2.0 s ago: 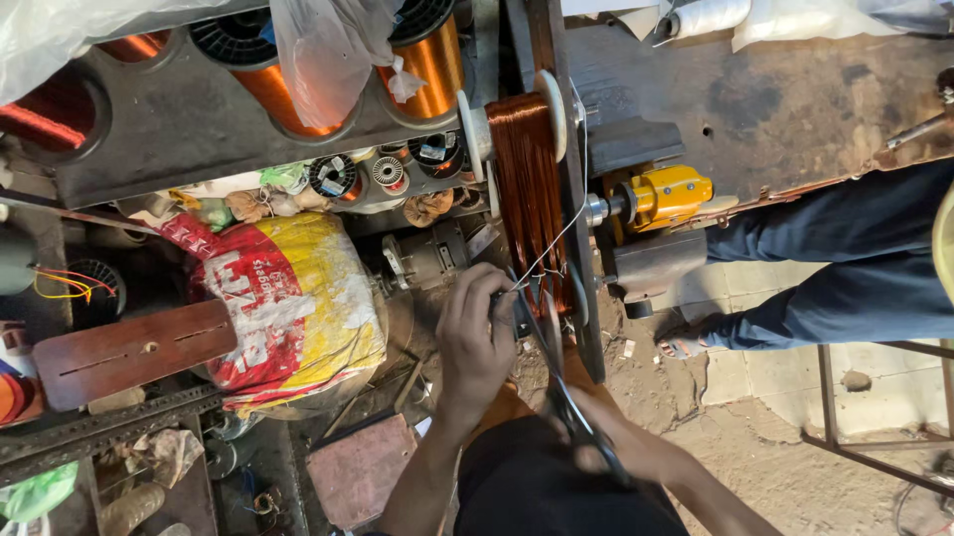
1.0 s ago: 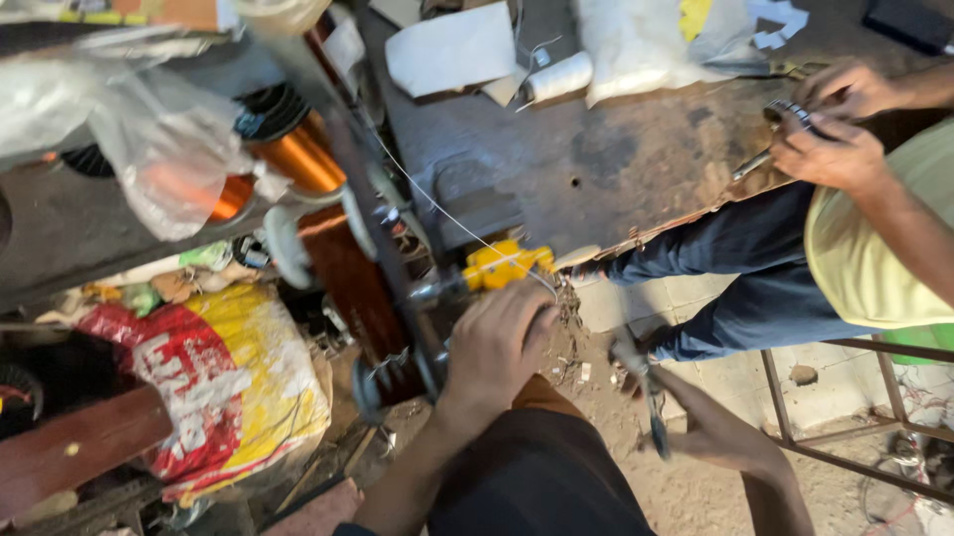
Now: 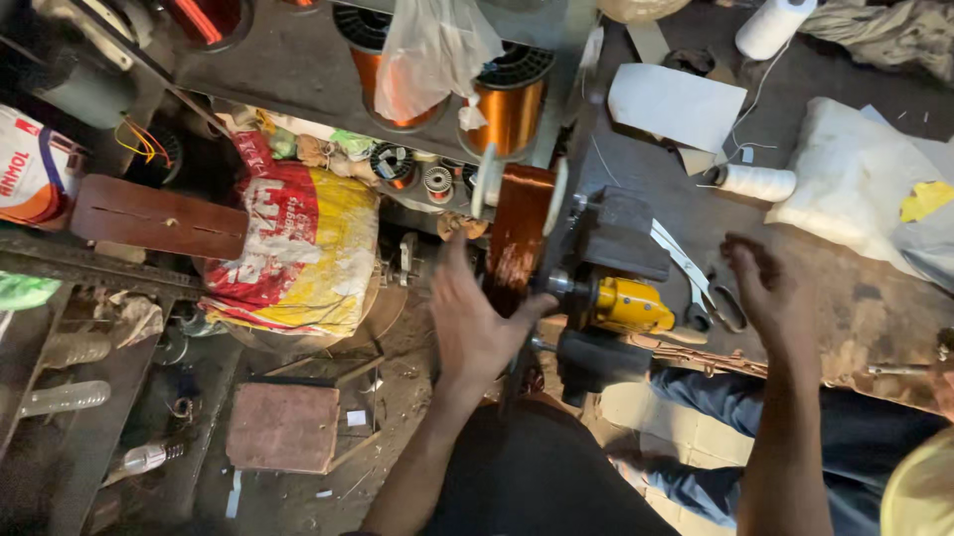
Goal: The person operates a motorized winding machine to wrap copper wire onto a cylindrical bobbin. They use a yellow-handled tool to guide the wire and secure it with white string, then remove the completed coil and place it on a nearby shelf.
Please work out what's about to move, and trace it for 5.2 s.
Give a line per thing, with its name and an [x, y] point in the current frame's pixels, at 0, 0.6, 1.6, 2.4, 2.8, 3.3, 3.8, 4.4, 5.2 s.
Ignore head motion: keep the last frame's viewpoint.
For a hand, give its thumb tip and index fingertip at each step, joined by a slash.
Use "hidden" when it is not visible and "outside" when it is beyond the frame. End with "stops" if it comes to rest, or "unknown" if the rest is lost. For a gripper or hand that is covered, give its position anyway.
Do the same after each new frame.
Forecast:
wooden winding arm with two bobbins and copper coil: [525, 238] [528, 240] [518, 227] [539, 224] [530, 241] [505, 261] [510, 263] [520, 221] [489, 291]
left hand: [552, 299]/[472, 242] [532, 311]/[450, 255] [552, 292]/[472, 278] [545, 288]/[485, 276] [541, 300]/[465, 280] [529, 306]/[447, 282] [529, 311]/[459, 289] [434, 282]/[440, 268] [491, 340]/[411, 321]
right hand: [729, 256]/[727, 239] [550, 143]/[490, 183] [541, 136]/[514, 166] [566, 141]/[522, 167] [566, 144]/[501, 197] [514, 179]/[485, 238] [534, 213]/[498, 236] [572, 93]/[533, 153] [509, 213]/[477, 243]

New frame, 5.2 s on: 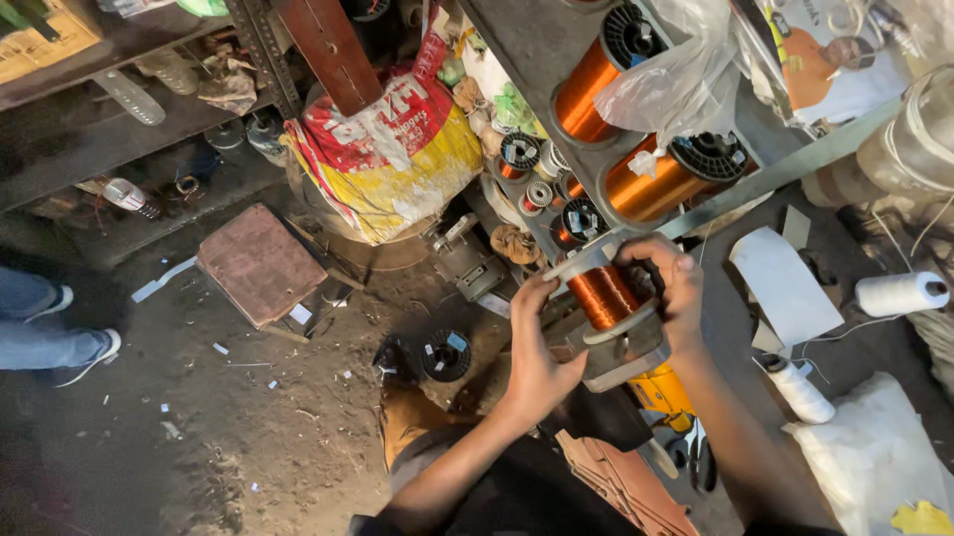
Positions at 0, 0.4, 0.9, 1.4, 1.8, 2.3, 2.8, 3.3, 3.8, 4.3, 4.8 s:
wooden winding arm with two bobbins and copper coil: [608, 305] [617, 299] [633, 299] [639, 306] [641, 315] [670, 295] [678, 289] stops
thin copper wire strand: hidden hidden hidden hidden hidden hidden [559, 368] [508, 378] [498, 385] [511, 392] [516, 389]
left hand: [596, 343]/[550, 281] [607, 347]/[567, 285] [624, 345]/[585, 298] [634, 358]/[594, 290] [636, 370]/[605, 306] [646, 351]/[634, 285] [581, 342]/[591, 348] [535, 348]/[542, 360] [538, 346]/[541, 354] [541, 346]/[548, 355] [537, 357]/[547, 365]
right hand: [695, 252]/[627, 261] [661, 287]/[642, 271] [651, 292]/[657, 271] [685, 236]/[639, 276] [650, 253]/[647, 282] [749, 230]/[673, 264] [534, 399]/[562, 370] [487, 406]/[495, 395] [497, 402]/[507, 385] [501, 415]/[509, 397] [519, 408]/[521, 395]

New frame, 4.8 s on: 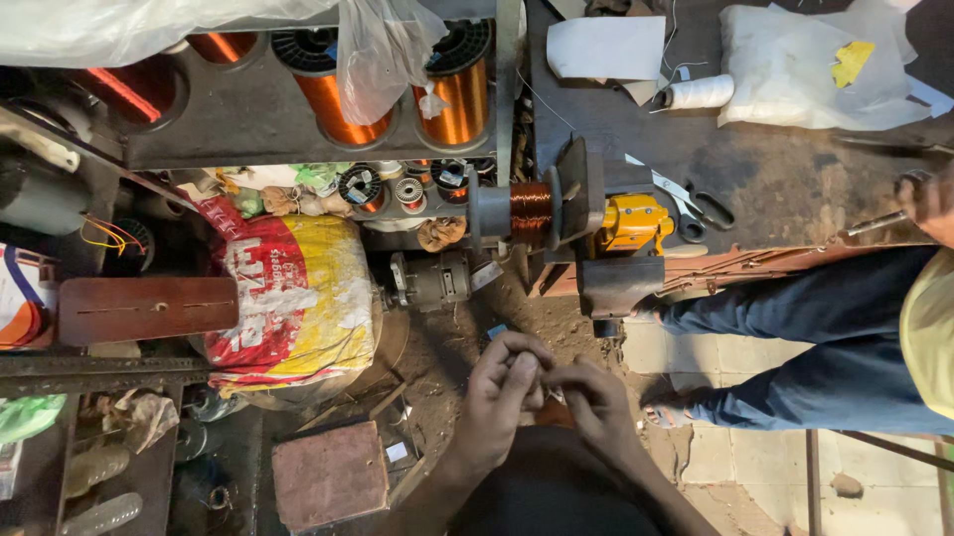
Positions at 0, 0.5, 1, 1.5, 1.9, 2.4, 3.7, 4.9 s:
wooden winding arm with two bobbins and copper coil: [543, 210] [543, 210] [543, 210] [543, 210] [547, 210] [572, 206] [585, 222] [593, 207]
thin copper wire strand: [549, 387] [536, 384] [592, 375] [581, 239] [578, 252] [599, 189] [602, 277] [705, 264]
left hand: [532, 363]/[543, 356] [516, 409]/[515, 394] [571, 392]/[593, 362] [528, 264]/[519, 248] [499, 225]/[486, 212] [556, 210]/[544, 188] [561, 219]/[569, 187] [668, 237]/[668, 204]
right hand: [566, 384]/[557, 377] [555, 342]/[549, 342] [584, 391]/[578, 385] [694, 306]/[692, 304] [657, 272]/[651, 268] [649, 204]/[647, 182] [636, 320]/[647, 313] [751, 273]/[740, 266]

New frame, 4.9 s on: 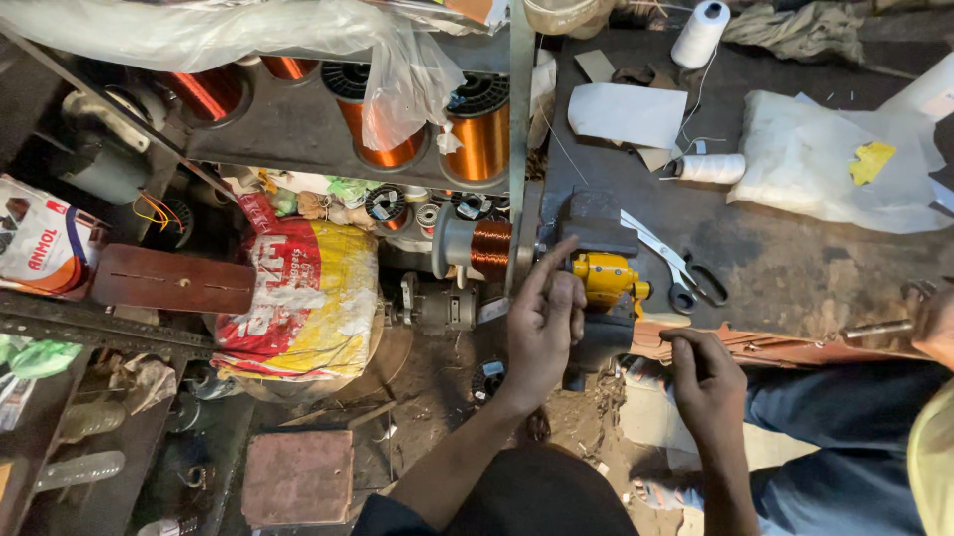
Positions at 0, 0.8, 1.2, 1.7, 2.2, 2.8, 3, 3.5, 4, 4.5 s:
wooden winding arm with two bobbins and copper coil: [504, 250] [472, 255] [421, 210] [361, 258] [390, 265] [486, 220] stops
thin copper wire strand: [623, 320] [437, 319] hidden hidden hidden [485, 370] [484, 382] [447, 345] [496, 348] hidden
left hand: [570, 287]/[579, 258] [425, 355]/[425, 333] [389, 317]/[394, 304] [412, 299]/[432, 282] [466, 386]/[495, 372] [468, 388]/[468, 363] [468, 390]/[463, 370] [402, 308]/[396, 301] [471, 335]/[487, 326] [496, 520]/[510, 504]
right hand: [680, 336]/[674, 328] [540, 243]/[544, 232] [486, 219]/[491, 196] [427, 276]/[435, 264] [459, 278]/[462, 262] [504, 390]/[511, 361] [498, 391]/[507, 366] [477, 377]/[480, 369] [509, 374]/[510, 371] [479, 488]/[487, 467]

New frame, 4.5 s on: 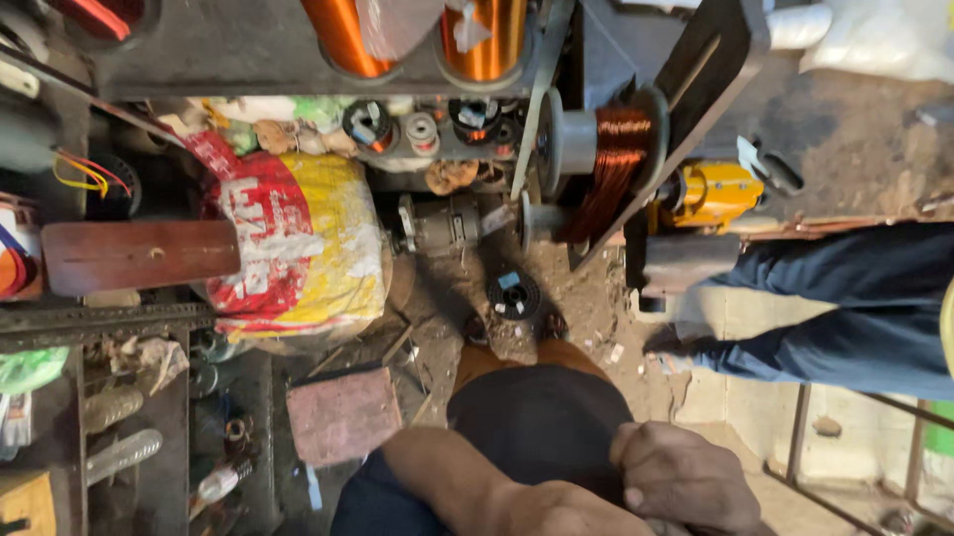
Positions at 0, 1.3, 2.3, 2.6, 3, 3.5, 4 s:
wooden winding arm with two bobbins and copper coil: [623, 167] [623, 167] [611, 171] [615, 170] [615, 170] [610, 177] [639, 151]
thin copper wire strand: hidden [597, 306] [639, 100] [642, 113] [649, 120] [660, 108] [638, 166]
left hand: [659, 527]/[675, 511] [577, 320]/[569, 301] [616, 87]/[607, 77] [615, 100]/[616, 86] [630, 111]/[626, 91] [627, 122]/[625, 96] [619, 122]/[625, 94]
right hand: [638, 501]/[643, 478] [633, 305]/[632, 294] [676, 124]/[676, 91] [664, 134]/[669, 107] [662, 151]/[674, 123] [697, 116]/[707, 100] [664, 238]/[671, 223]

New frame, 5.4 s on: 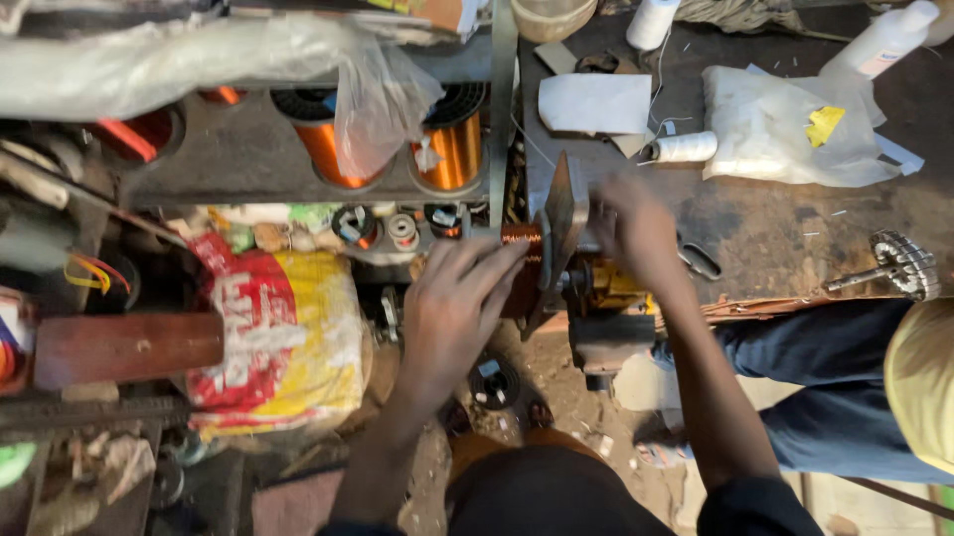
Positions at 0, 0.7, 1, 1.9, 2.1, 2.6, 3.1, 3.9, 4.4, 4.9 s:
wooden winding arm with two bobbins and copper coil: [534, 265] [530, 265] [530, 265] [542, 304] [542, 285] [523, 274] [529, 282] [529, 264] [539, 272] [552, 279]
thin copper wire strand: [531, 246] [488, 323] [465, 294] [452, 331] [462, 317] [477, 334] [495, 353] [515, 356] [510, 383] [521, 351]
left hand: [512, 278]/[516, 245] [473, 355]/[475, 336] [440, 316]/[447, 299] [414, 357]/[418, 341] [414, 344]/[417, 329] [465, 350]/[471, 339] [482, 362]/[489, 359] [505, 367]/[516, 374] [503, 392]/[509, 390] [513, 392]/[521, 391]
right hand: [584, 221]/[578, 204] [591, 242]/[595, 233] [608, 274]/[605, 261] [542, 350]/[579, 277] [536, 313]/[579, 266] [519, 252]/[553, 218] [517, 221]/[572, 197] [522, 179]/[564, 153] [554, 406]/[554, 370] [634, 315]/[618, 303]

